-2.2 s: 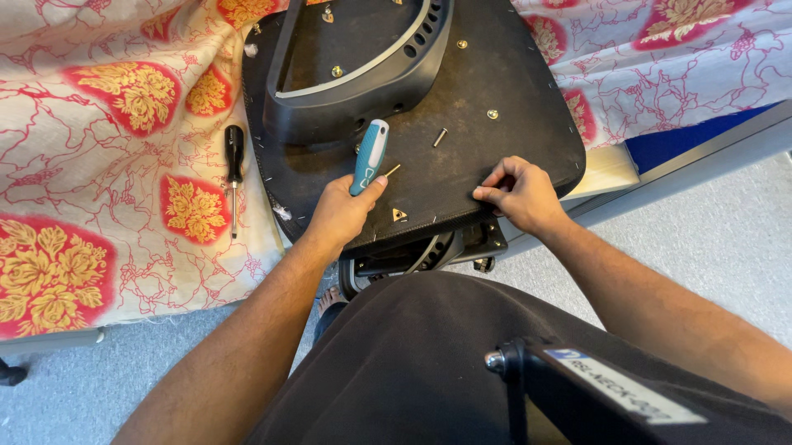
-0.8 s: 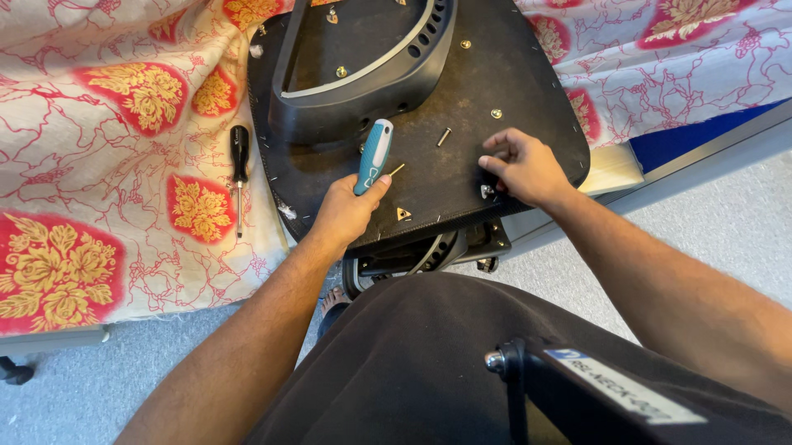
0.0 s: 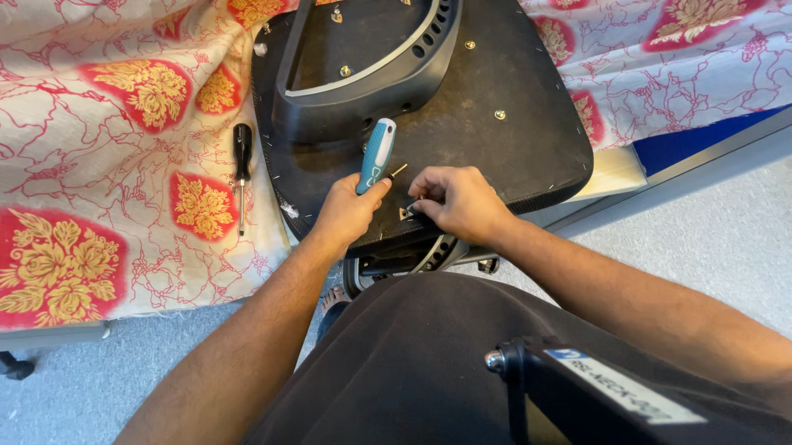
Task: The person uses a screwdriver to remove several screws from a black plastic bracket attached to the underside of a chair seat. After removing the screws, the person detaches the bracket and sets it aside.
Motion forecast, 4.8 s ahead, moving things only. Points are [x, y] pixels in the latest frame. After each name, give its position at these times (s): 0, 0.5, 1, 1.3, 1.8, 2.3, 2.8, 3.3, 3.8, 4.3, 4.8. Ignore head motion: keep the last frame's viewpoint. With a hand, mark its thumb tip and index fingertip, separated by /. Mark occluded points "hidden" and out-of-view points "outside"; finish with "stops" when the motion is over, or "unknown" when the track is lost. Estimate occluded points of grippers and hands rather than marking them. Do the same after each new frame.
right hand: [417, 207]/[415, 197] [409, 216]/[403, 203] [403, 214]/[398, 204] [398, 222]/[404, 206] [400, 224]/[408, 208] [405, 221]/[400, 202] [401, 217]/[398, 208] [397, 218]/[400, 209] [397, 220]/[407, 208] [402, 219]/[399, 204] [398, 220]/[397, 210]

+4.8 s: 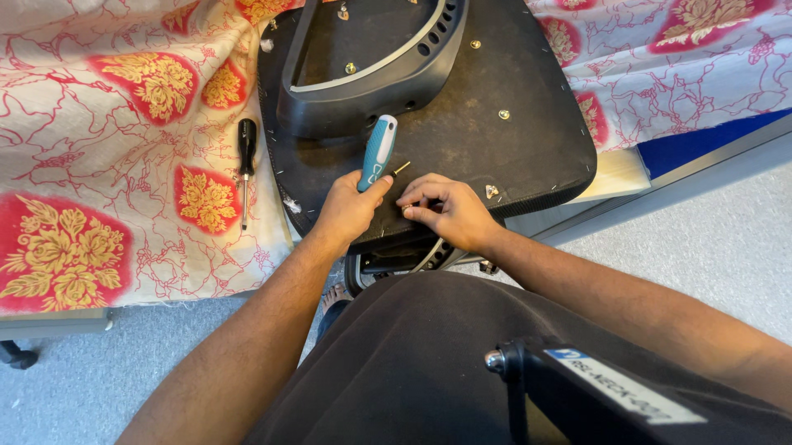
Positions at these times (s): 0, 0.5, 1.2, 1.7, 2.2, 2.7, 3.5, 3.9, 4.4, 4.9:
right hand: [402, 216]/[401, 206] [399, 214]/[408, 207] [403, 217]/[400, 199] [400, 216]/[404, 203] [398, 220]/[418, 209] [402, 222]/[407, 197] [404, 217]/[406, 197] [404, 216]/[400, 194] [399, 214]/[403, 206] [396, 222]/[412, 207]

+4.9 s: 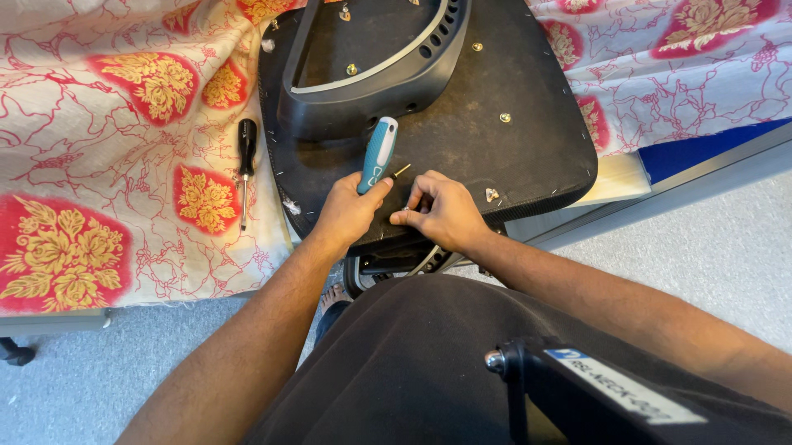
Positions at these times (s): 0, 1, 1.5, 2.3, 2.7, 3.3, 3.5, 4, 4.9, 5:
teal-handled screwdriver: [369, 179] [368, 178] [370, 178] [369, 179] [368, 180] [369, 178] [366, 178] [478, 173] [460, 183] [460, 182]
brass screw: [402, 171] [402, 171] [402, 171] [402, 171] [402, 171] [402, 171] [402, 171] [371, 191] [315, 227] [316, 227]
left hand: [389, 181]/[383, 198] [389, 181]/[381, 198] [390, 179]/[383, 197] [390, 180]/[382, 198] [389, 180]/[382, 198] [388, 180]/[381, 198] [385, 173]/[384, 192] [412, 166]/[409, 159] [312, 225]/[311, 213] [316, 231]/[316, 217]
right hand: [396, 223]/[412, 208] [400, 217]/[401, 208] [395, 219]/[416, 209] [401, 221]/[415, 209] [400, 222]/[414, 207] [398, 217]/[412, 208] [396, 213]/[411, 200] [480, 129]/[462, 147] [440, 158]/[443, 167] [439, 159]/[444, 167]

